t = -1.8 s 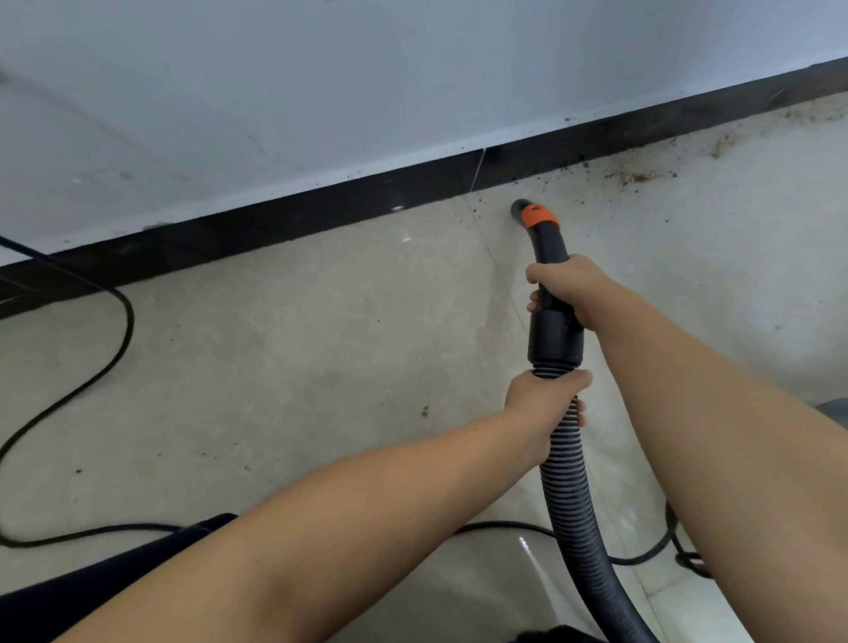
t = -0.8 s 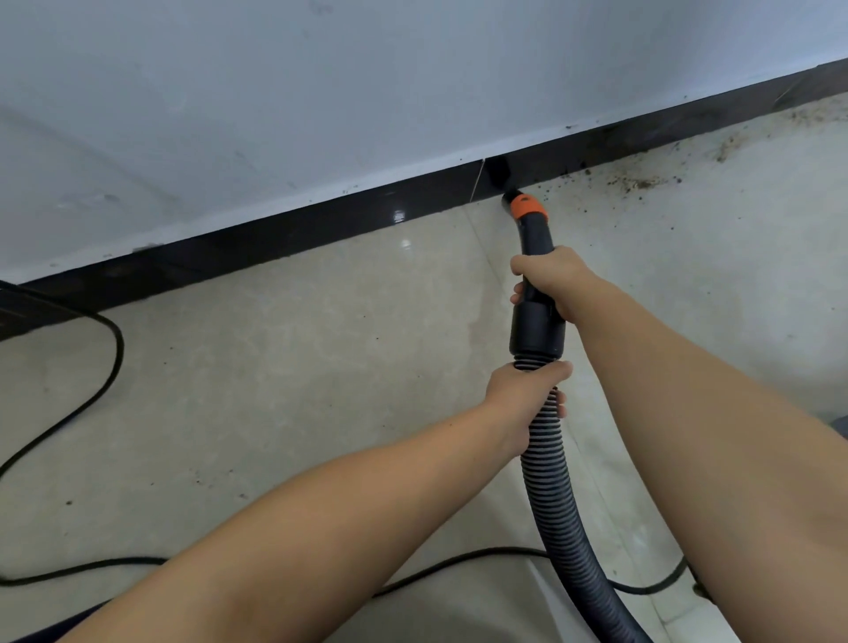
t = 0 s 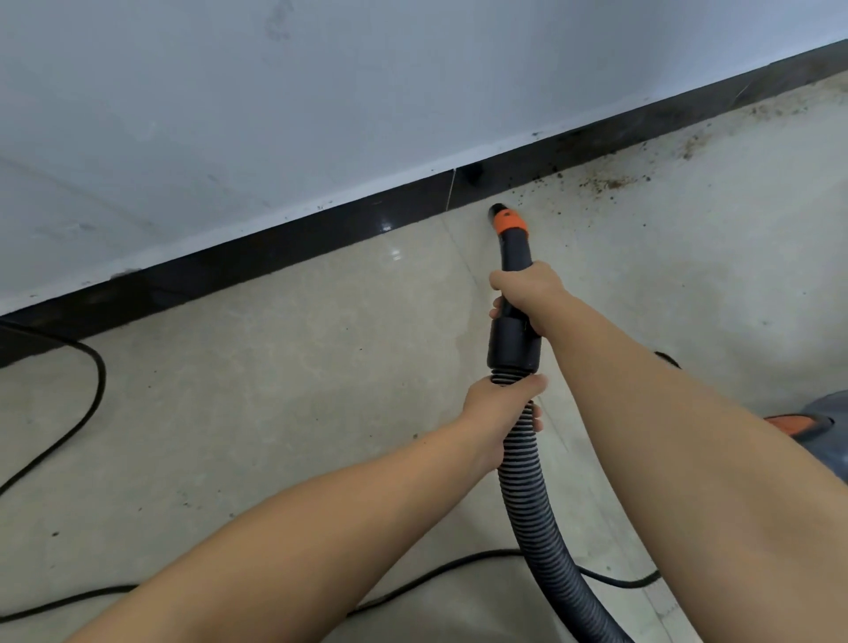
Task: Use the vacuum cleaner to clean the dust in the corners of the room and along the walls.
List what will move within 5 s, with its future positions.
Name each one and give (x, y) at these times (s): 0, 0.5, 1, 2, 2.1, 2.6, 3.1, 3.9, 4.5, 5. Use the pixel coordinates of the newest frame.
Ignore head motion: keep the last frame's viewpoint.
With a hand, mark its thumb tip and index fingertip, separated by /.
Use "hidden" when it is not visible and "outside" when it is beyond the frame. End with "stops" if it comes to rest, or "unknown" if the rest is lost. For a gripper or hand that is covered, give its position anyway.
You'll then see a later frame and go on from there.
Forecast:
black vacuum hose with orange-collared nozzle: (514, 345) (554, 292) (545, 368) (623, 352) (610, 337) (617, 328) (586, 307) (589, 299) (611, 314) (648, 301)
left hand: (545, 381)/(535, 389) (581, 325)/(568, 334) (582, 410)/(569, 418) (661, 401)/(641, 406) (648, 382)/(632, 389) (647, 370)/(632, 375) (625, 345)/(611, 351) (625, 335)/(610, 343) (642, 355)/(627, 362) (682, 353)/(662, 354)
right hand: (494, 285)/(504, 279) (540, 241)/(550, 239) (527, 305)/(537, 301) (602, 296)/(613, 295) (592, 283)/(600, 282) (599, 273)/(613, 272) (570, 252)/(575, 250) (573, 245)/(581, 243) (596, 259)/(605, 258) (631, 252)/(630, 253)

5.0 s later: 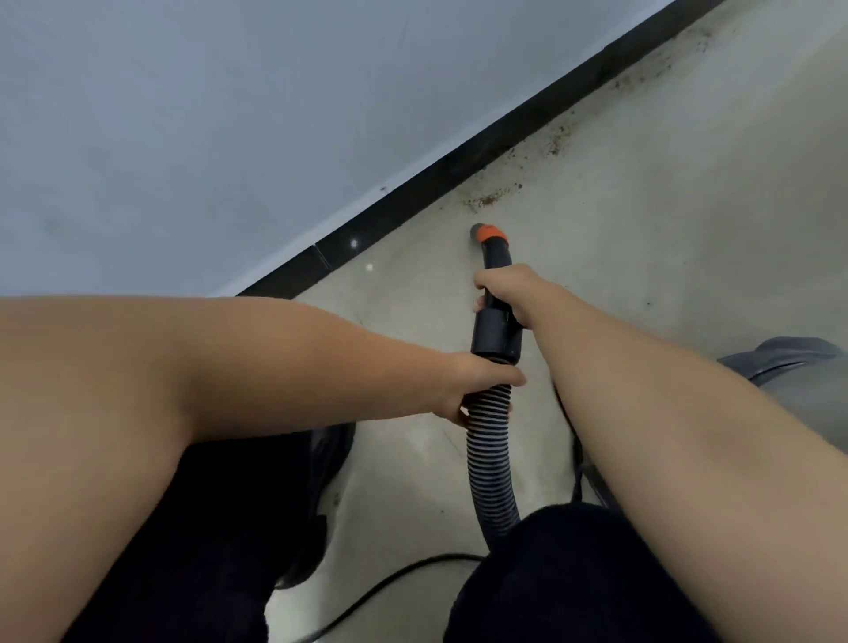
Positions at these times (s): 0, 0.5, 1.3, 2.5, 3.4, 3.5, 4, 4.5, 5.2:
black vacuum hose with orange-collared nozzle: (497, 334) (484, 315) (449, 307) (499, 308) (488, 279) (482, 296) (493, 313) (508, 254) (532, 262)
left hand: (522, 384)/(508, 387) (510, 343)/(506, 354) (468, 342)/(463, 346) (509, 344)/(503, 344) (504, 314)/(497, 317) (501, 331)/(493, 337) (504, 349)/(499, 351) (525, 287)/(517, 291) (540, 297)/(534, 297)
right hand: (479, 288)/(487, 284) (462, 259)/(472, 253) (433, 252)/(446, 249) (493, 253)/(505, 251) (471, 228)/(482, 225) (461, 242)/(471, 239) (484, 255)/(495, 254) (497, 206)/(508, 205) (529, 214)/(541, 213)

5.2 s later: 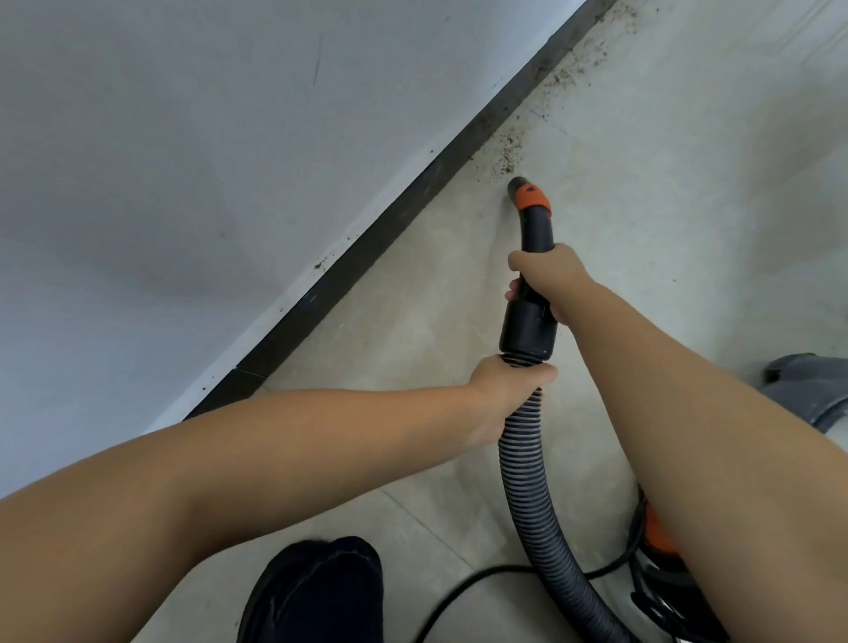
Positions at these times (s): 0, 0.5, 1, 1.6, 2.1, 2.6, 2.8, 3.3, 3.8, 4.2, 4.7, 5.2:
black vacuum hose with orange-collared nozzle: (529, 329) (506, 304) (533, 294) (523, 327) (504, 357) (559, 334) (553, 305) (579, 453) hidden hidden hidden hidden
left hand: (554, 378)/(544, 377) (537, 349)/(526, 348) (560, 339)/(548, 340) (554, 374)/(542, 375) (541, 409)/(529, 408) (585, 386)/(570, 386) (583, 355)/(567, 355) (631, 526)/(613, 526) unknown
right hand: (512, 266)/(523, 260) (478, 245)/(489, 238) (515, 235)/(527, 231) (497, 263)/(510, 256) (475, 294)/(483, 286) (545, 273)/(557, 268) (535, 246)/(546, 243) (551, 368)/(566, 359) outside/(832, 487) unknown

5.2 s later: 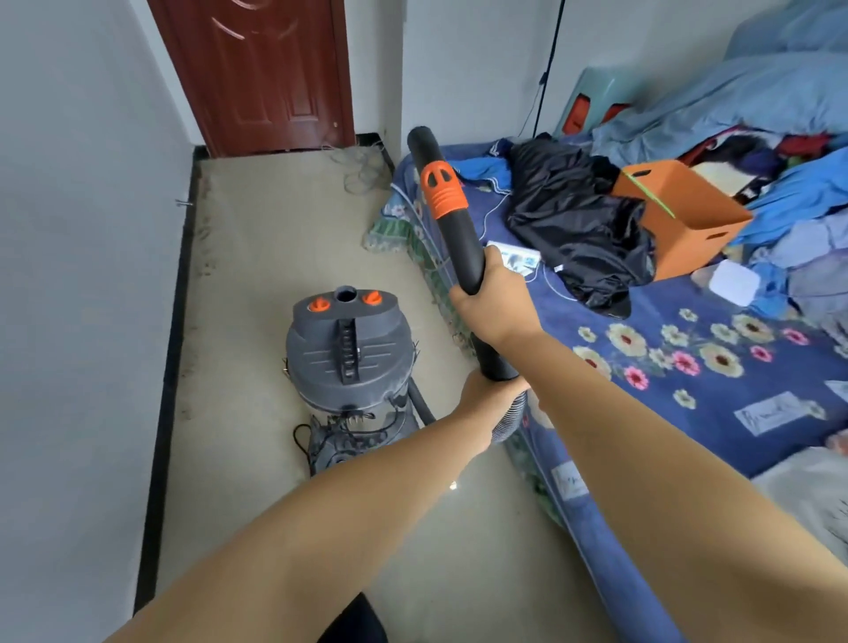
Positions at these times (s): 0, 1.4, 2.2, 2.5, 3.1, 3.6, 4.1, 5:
black vacuum hose with orange-collared nozzle: (497, 355) (414, 123) (292, 122) (270, 115) (254, 156) (251, 237) (256, 304) (249, 319)
left hand: (527, 376)/(521, 379) (434, 131)/(435, 129) (316, 122)/(312, 128) (291, 113)/(287, 116) (268, 150)/(267, 157) (259, 226)/(256, 240) (265, 293)/(262, 301) (257, 306)/(259, 312)
right hand: (456, 287)/(475, 274) (373, 99)/(374, 86) (259, 108)/(253, 106) (238, 108)/(232, 109) (223, 154)/(216, 153) (225, 246)/(223, 245) (240, 315)/(237, 315) (236, 331)/(234, 333)

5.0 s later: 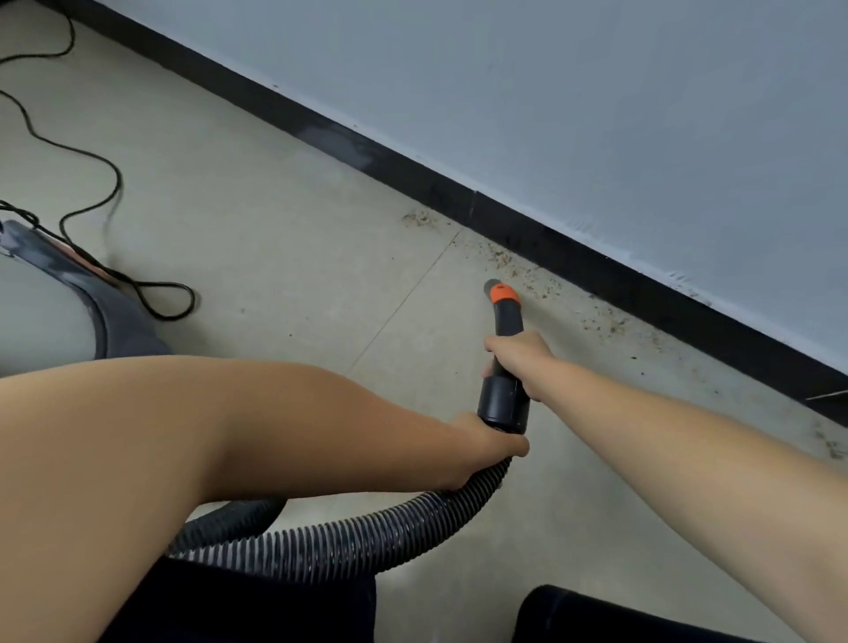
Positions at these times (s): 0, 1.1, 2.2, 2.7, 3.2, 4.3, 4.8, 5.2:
black vacuum hose with orange-collared nozzle: (504, 402) (463, 326) (442, 289) (478, 310) (464, 347) (496, 346) (483, 338) (498, 355)
left hand: (526, 449)/(509, 443) (484, 355)/(474, 353) (471, 312)/(460, 318) (508, 331)/(493, 343) (492, 365)/(478, 385) (517, 381)/(506, 383) (510, 368)/(500, 372) (524, 390)/(511, 394)
right hand: (488, 347)/(495, 349) (446, 281)/(456, 277) (411, 256)/(420, 254) (443, 278)/(452, 275) (436, 305)/(444, 302) (483, 301)/(491, 298) (462, 293)/(470, 289) (479, 309)/(487, 306)

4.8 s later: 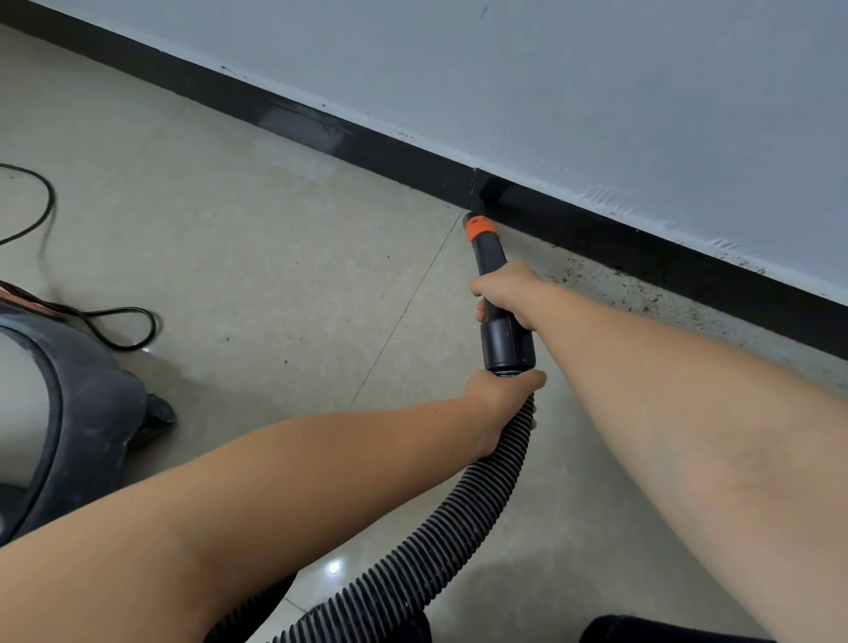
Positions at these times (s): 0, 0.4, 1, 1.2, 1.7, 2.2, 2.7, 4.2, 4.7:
black vacuum hose with orange-collared nozzle: (507, 345) (527, 365) (567, 378) (593, 393) (602, 418) (594, 431) (603, 471) (693, 572) (698, 636)
left hand: (546, 381)/(532, 384) (567, 408)/(550, 410) (601, 426)/(580, 426) (630, 443)/(608, 442) (639, 474)/(618, 474) (636, 490)/(614, 486) (638, 536)/(620, 533) outside outside
right hand: (476, 294)/(483, 287) (498, 311)/(505, 305) (547, 321)/(559, 315) (577, 334)/(590, 328) (569, 355)/(576, 349) (564, 367)/(569, 359) (580, 399)/(586, 389) (680, 479)/(690, 475) (651, 527)/(657, 513)

